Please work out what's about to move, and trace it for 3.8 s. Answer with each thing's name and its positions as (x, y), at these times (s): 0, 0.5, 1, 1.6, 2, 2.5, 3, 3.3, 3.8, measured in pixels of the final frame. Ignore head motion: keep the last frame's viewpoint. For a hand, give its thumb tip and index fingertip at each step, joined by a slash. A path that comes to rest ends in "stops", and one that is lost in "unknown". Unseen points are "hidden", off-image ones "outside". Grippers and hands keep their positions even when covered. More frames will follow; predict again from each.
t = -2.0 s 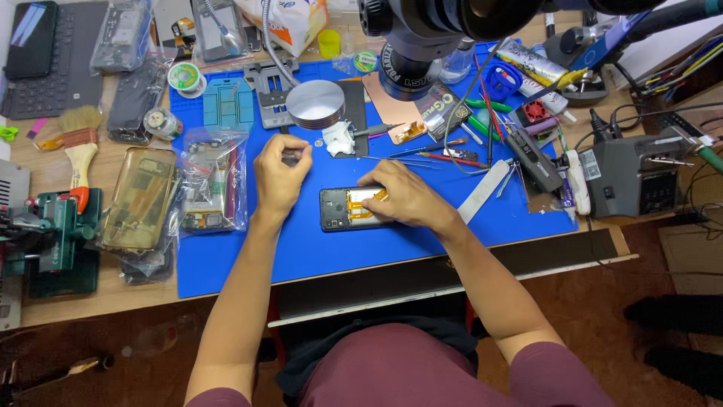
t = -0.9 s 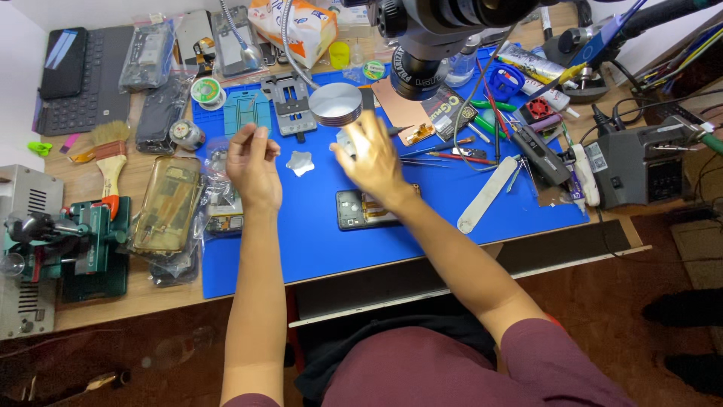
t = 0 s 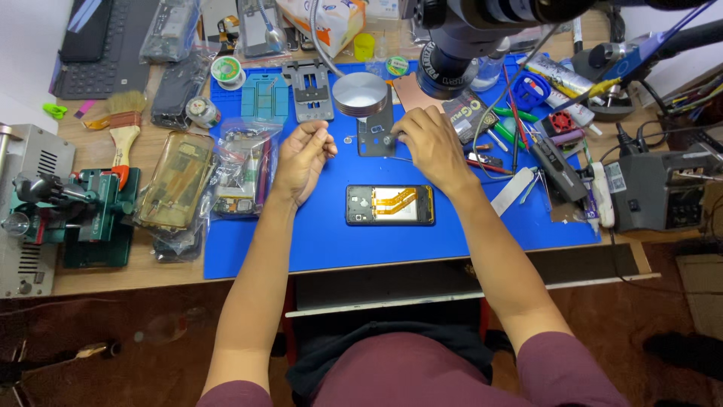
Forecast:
gray precision screwdriver: (391, 139) (399, 129) (393, 136) (392, 144) (417, 146) (457, 165) (455, 166) (447, 170) (448, 171)
left hand: (323, 132)/(325, 125) (349, 144)/(352, 136) (355, 149)/(358, 140) (354, 148)/(356, 139) (386, 167)/(384, 158) (425, 189)/(435, 172) (394, 153)/(401, 144) (346, 128)/(348, 126) (349, 133)/(348, 131)
right hand: (399, 134)/(396, 131) (401, 141)/(435, 116) (394, 147)/(420, 127) (391, 154)/(420, 136) (408, 157)/(433, 129) (447, 172)/(456, 145) (444, 175)/(453, 152) (440, 174)/(443, 159) (444, 176)/(453, 163)

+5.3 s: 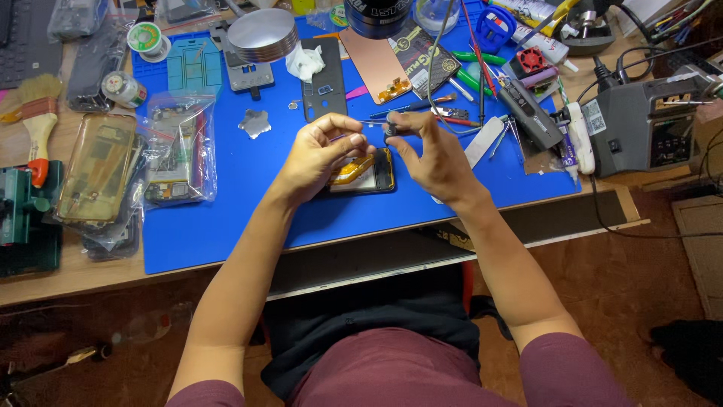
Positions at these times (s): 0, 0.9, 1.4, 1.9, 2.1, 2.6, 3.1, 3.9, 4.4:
gray precision screwdriver: (390, 129) (400, 129) (407, 129) (399, 134) (402, 129) (399, 132) (393, 136) (401, 138) (393, 140)
left hand: (362, 140)/(361, 128) (373, 152)/(375, 140) (361, 147)/(364, 134) (363, 149)/(363, 134) (369, 149)/(364, 132) (288, 99)/(286, 89) (274, 102)/(274, 91) (297, 109)/(309, 100) (306, 103)/(305, 100)
right hand: (389, 139)/(398, 118) (391, 140)/(418, 114) (400, 140)/(445, 113) (388, 146)/(430, 121) (396, 141)/(438, 114) (398, 152)/(406, 115) (386, 153)/(392, 121) (396, 147)/(401, 125) (392, 151)/(391, 131)

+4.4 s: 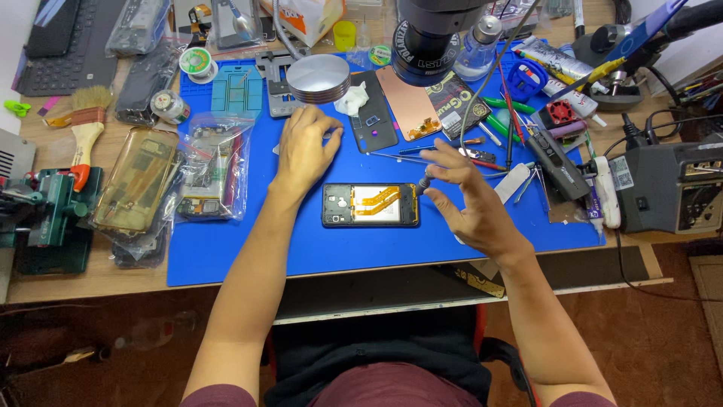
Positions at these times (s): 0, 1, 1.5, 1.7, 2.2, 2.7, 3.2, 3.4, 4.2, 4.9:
gray precision screwdriver: (426, 181) (428, 182) (425, 185) (424, 185) (455, 184) (443, 190) (435, 196) (441, 187) (429, 191) (430, 194)
left hand: (339, 133)/(339, 130) (343, 131)/(351, 124) (403, 197)/(402, 186) (402, 201)/(402, 192) (396, 202)/(400, 190) (400, 201)/(402, 189) (398, 199)/(400, 187) (397, 197)/(398, 184) (391, 202)/(398, 198) (332, 152)/(329, 153)
right hand: (423, 190)/(426, 173) (426, 194)/(433, 178) (421, 199)/(433, 180) (418, 201)/(426, 171) (443, 197)/(493, 163) (436, 202)/(479, 165) (427, 204)/(466, 176) (432, 198)/(475, 170) (423, 202)/(426, 179) (428, 205)/(432, 191)

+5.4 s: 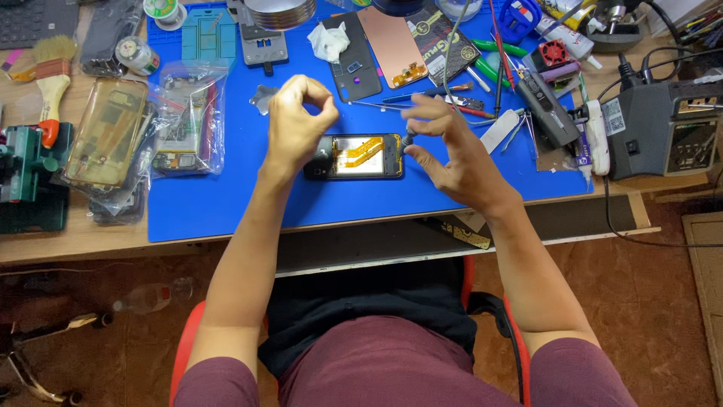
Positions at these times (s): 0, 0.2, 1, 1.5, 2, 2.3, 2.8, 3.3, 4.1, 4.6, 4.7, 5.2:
gray precision screwdriver: (408, 139) (409, 138) (408, 140) (412, 141) (442, 125) (433, 134) (427, 137) (417, 135) (412, 153) (410, 148) (410, 151) (405, 152)
left hand: (327, 102)/(325, 108) (361, 130)/(361, 111) (386, 172)/(393, 168) (385, 172)/(392, 170) (376, 153)/(378, 140) (382, 153)/(386, 143) (380, 153)/(384, 143) (374, 153)/(371, 130) (379, 170)/(385, 160) (395, 173)/(392, 162) (412, 176)/(400, 157) (313, 89)/(315, 74)
right hand: (409, 153)/(414, 131) (402, 150)/(409, 131) (400, 150)/(408, 132) (404, 153)/(418, 129) (435, 138)/(492, 91) (426, 146)/(481, 110) (420, 147)/(469, 114) (413, 146)/(432, 109) (400, 160)/(411, 145) (396, 156)/(408, 142) (399, 155)/(412, 143) (394, 157)/(406, 148)

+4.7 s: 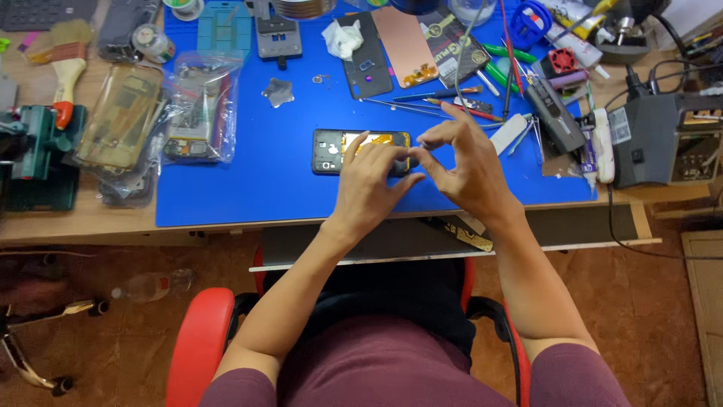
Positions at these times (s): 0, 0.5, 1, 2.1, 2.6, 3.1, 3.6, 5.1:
gray precision screwdriver: (423, 147) (418, 148) (420, 138) (417, 145) (440, 131) (471, 100) (443, 114) (407, 126)
left hand: (422, 173)/(411, 154) (329, 84)/(331, 69) (330, 87)/(326, 83) (339, 86)/(348, 79) (330, 90)/(340, 81) (380, 123)/(371, 101) (398, 143)/(386, 126) (322, 77)/(331, 68)
right hand: (411, 151)/(426, 139) (407, 153)/(420, 144) (411, 145)/(419, 139) (414, 167)/(425, 129) (433, 149)/(451, 119) (462, 114)/(519, 74) (435, 130)/(480, 86) (410, 136)/(411, 113)

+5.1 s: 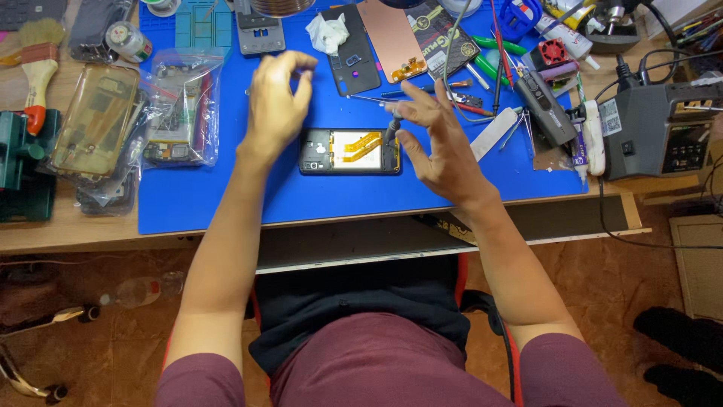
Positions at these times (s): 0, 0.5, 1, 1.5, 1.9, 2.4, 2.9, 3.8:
gray precision screwdriver: (394, 124) (390, 124) (397, 122) (400, 124) (425, 118) (422, 121) (391, 142) (397, 148)
left hand: (306, 74)/(314, 65) (316, 90)/(313, 88) (314, 87)/(311, 86) (359, 129)/(350, 112) (385, 154)/(378, 127) (385, 153)/(375, 130) (360, 140)/(365, 118) (299, 82)/(301, 79)
right hand: (398, 134)/(397, 112) (392, 136)/(396, 117) (395, 134)/(407, 114) (396, 138)/(413, 105) (423, 130)/(470, 84) (416, 136)/(460, 92) (390, 162)/(395, 123) (391, 164)/(400, 146)

